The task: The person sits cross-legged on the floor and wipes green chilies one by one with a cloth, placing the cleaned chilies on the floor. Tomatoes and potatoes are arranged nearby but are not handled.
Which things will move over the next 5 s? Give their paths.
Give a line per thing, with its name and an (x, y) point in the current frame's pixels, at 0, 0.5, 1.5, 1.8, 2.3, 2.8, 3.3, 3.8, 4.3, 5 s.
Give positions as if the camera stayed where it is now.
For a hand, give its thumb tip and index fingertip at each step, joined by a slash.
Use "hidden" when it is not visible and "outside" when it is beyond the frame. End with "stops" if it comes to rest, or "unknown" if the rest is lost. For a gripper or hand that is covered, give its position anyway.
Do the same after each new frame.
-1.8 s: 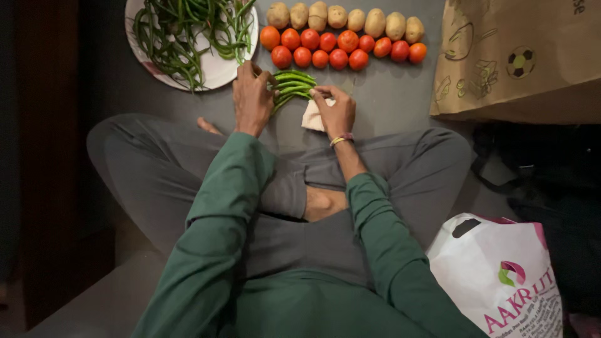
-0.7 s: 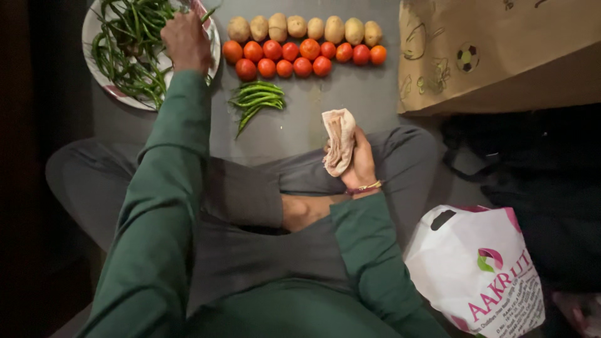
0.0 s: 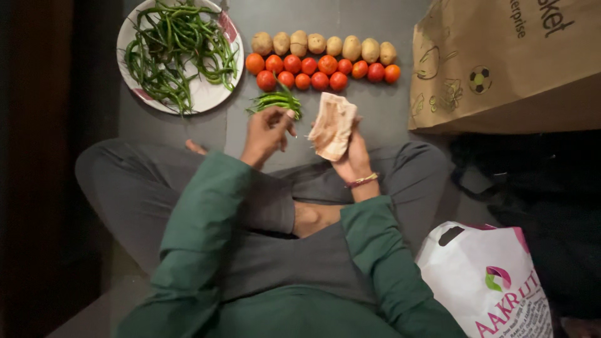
pale pink cloth: (332, 126) (316, 131) (312, 132) (319, 131) (341, 123) (312, 136) (315, 136) (306, 141) (313, 140) (311, 144)
green chili: (286, 98) (310, 124) (309, 121) (309, 139) (317, 136) (303, 118) (303, 125) (297, 127) (290, 118) (306, 141)
left hand: (293, 114)/(295, 116) (305, 138)/(306, 135) (303, 138)/(303, 134) (306, 145)/(304, 142) (306, 143)/(305, 141) (301, 140)/(301, 136) (302, 135)/(296, 127) (288, 122)/(289, 121) (269, 111)/(271, 112) (293, 127)/(290, 124)
right hand: (358, 116)/(330, 108) (314, 129)/(312, 127) (321, 130)/(311, 130) (317, 127)/(316, 123) (345, 120)/(343, 116) (319, 129)/(307, 127) (314, 130)/(311, 128) (303, 139)/(302, 136) (311, 133)/(309, 136) (309, 133)/(299, 135)

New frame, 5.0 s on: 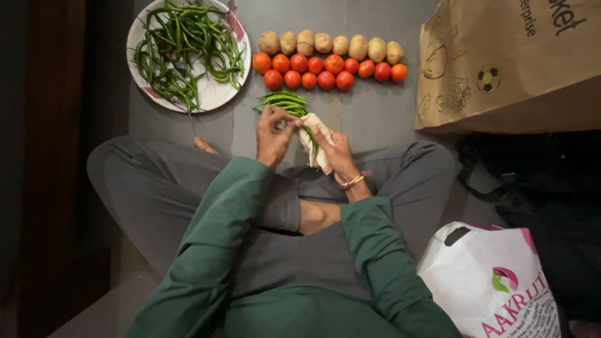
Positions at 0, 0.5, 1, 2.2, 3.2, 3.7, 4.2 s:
green chili: (311, 137) (299, 123) (299, 122) hidden (302, 121) (299, 116) (296, 112)
left hand: (299, 123)/(296, 120) (294, 117)/(291, 117) (293, 118)/(289, 117) (300, 125)/(297, 122) (286, 110)/(286, 111) (304, 122)/(301, 120) (280, 106)/(281, 106)
right hand: (315, 129)/(305, 131) (316, 130)/(304, 139) (308, 133)/(303, 134) (310, 131)/(303, 135) (336, 116)/(319, 124) (312, 131)/(306, 129) (310, 135)/(306, 136)

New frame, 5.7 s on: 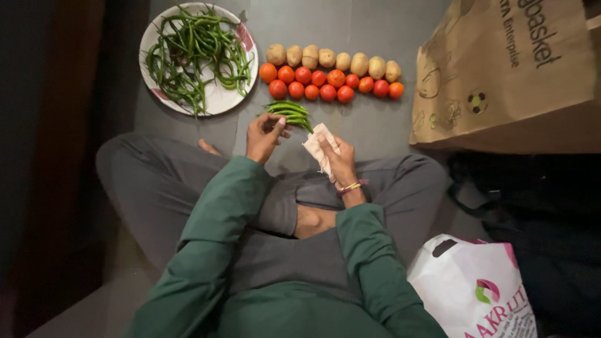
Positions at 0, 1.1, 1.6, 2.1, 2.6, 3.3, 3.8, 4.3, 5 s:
pale pink cloth: (320, 146) (314, 146) (305, 152) (329, 144) (326, 140) (327, 140) (323, 138) (323, 141) (323, 148)
green chili: (301, 123) (292, 132) (289, 130) (285, 114) (284, 109) (287, 106) (287, 106) (287, 106) hidden
curved green chili: hidden hidden hidden hidden hidden hidden (241, 52) (238, 45) (315, 119)
left hand: (284, 120)/(285, 119) (287, 134)/(287, 126) (280, 128)/(279, 121) (273, 111)/(267, 110) (276, 112)/(267, 110) (243, 68)/(236, 60) (244, 66)/(238, 64) (233, 37)/(229, 38) (292, 120)/(291, 120)
right hand: (321, 138)/(317, 138) (328, 134)/(314, 134) (302, 148)/(299, 148) (340, 132)/(328, 134) (337, 131)/(325, 133) (337, 130)/(326, 132) (333, 128)/(322, 130) (333, 132)/(322, 133) (351, 142)/(327, 131)

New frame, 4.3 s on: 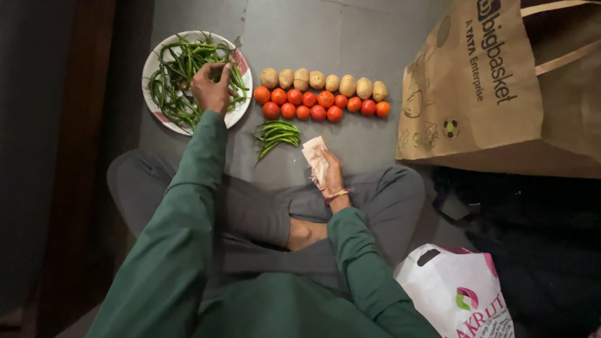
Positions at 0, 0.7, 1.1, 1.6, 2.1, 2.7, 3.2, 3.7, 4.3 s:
pale pink cloth: (316, 159) (315, 168) (314, 166) (324, 171) (323, 173) (337, 164) (331, 174) (323, 175) (327, 168)
curved green chili: (234, 73) (306, 144) (309, 165) (314, 173) (311, 171) (315, 169) (307, 155) (312, 175) (308, 170)
left hand: (229, 66)/(225, 67) (285, 146)/(284, 144) (303, 171)/(300, 164) (304, 179)/(303, 171) (298, 174)/(301, 169) (296, 171)/(299, 166) (281, 162)/(286, 164) (301, 177)/(303, 175) (291, 171)/(293, 171)
right hand: (324, 150)/(314, 150) (340, 163)/(318, 153) (318, 168)/(313, 159) (322, 166)/(322, 156) (320, 168)/(322, 160) (334, 162)/(342, 154) (335, 171)/(331, 159) (319, 168)/(318, 161) (323, 165)/(327, 158)

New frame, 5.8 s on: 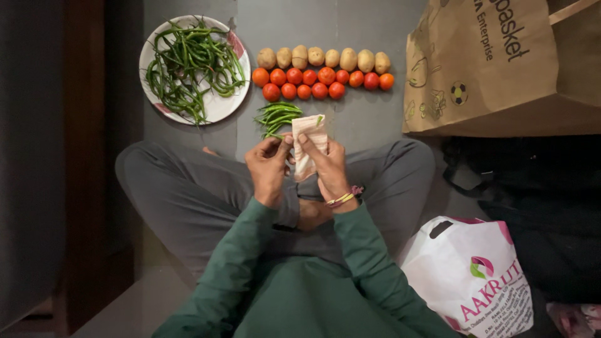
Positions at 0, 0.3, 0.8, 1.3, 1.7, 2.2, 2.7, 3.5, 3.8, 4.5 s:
pale pink cloth: (309, 144) (313, 141) (319, 129) (308, 142) (320, 129) (319, 138) (321, 139) (316, 143) (311, 144) (309, 146)
curved green chili: (300, 137) (301, 138) (300, 138) (299, 136) (300, 139) (298, 123) (319, 115) (303, 118) (290, 115) (284, 117)
left hand: (290, 137)/(292, 138) (288, 139)/(291, 138) (286, 138)/(287, 141) (288, 136)/(291, 138) (288, 141)/(290, 144) (278, 129)/(283, 131) (293, 137)/(288, 128) (297, 115)/(297, 118) (270, 113)/(278, 112) (281, 114)/(279, 110)
right hand: (302, 138)/(296, 135) (304, 133)/(306, 126) (314, 133)/(322, 119) (300, 139)/(298, 135) (314, 133)/(324, 120) (316, 133)/(318, 128) (318, 126)/(314, 122) (308, 134)/(307, 130) (302, 138)/(300, 129) (301, 141)/(298, 135)

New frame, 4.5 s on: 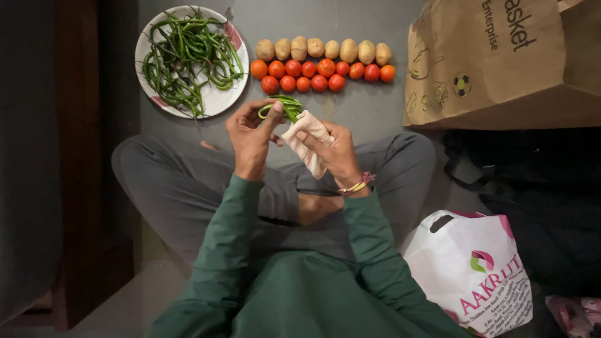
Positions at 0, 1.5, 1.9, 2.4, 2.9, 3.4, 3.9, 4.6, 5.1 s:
pale pink cloth: (308, 140) (322, 142) (314, 140) (303, 150) (308, 163) (305, 162) (310, 149) (308, 157) (302, 127)
curved green chili: (282, 110) (273, 111) (286, 123) (279, 116) (257, 104) (279, 118) (305, 124) (282, 126) (278, 108)
left hand: (279, 107)/(277, 103) (261, 104)/(260, 104) (297, 122)/(294, 117) (283, 116)/(279, 109) (244, 98)/(242, 98) (261, 116)/(266, 118) (295, 136)/(297, 130) (264, 122)/(266, 121) (265, 113)/(262, 109)
right hand: (300, 134)/(297, 128) (319, 130)/(313, 130) (312, 128)/(309, 115) (295, 147)/(294, 146) (301, 158)/(300, 159) (301, 143)/(299, 133) (306, 128)/(310, 119) (298, 139)/(300, 132) (297, 111)/(299, 106)

